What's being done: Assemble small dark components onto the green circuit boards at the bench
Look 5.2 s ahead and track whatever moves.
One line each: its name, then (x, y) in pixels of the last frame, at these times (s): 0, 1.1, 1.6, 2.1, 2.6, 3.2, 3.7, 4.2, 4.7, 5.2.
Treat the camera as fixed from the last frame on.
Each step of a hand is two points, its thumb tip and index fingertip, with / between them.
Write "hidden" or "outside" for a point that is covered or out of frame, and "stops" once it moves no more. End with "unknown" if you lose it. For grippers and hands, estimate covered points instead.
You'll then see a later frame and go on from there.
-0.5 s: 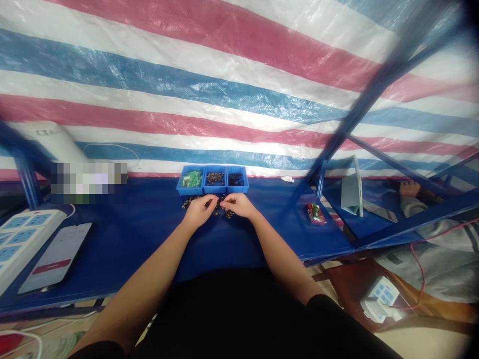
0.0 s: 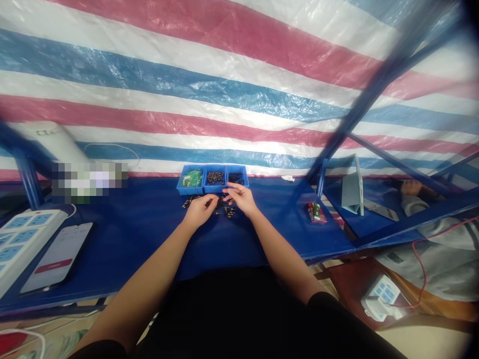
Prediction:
right hand: (228, 191)/(226, 185) (221, 199)/(220, 197) (221, 200)/(219, 197) (220, 202)/(223, 200) (220, 200)/(221, 197) stops

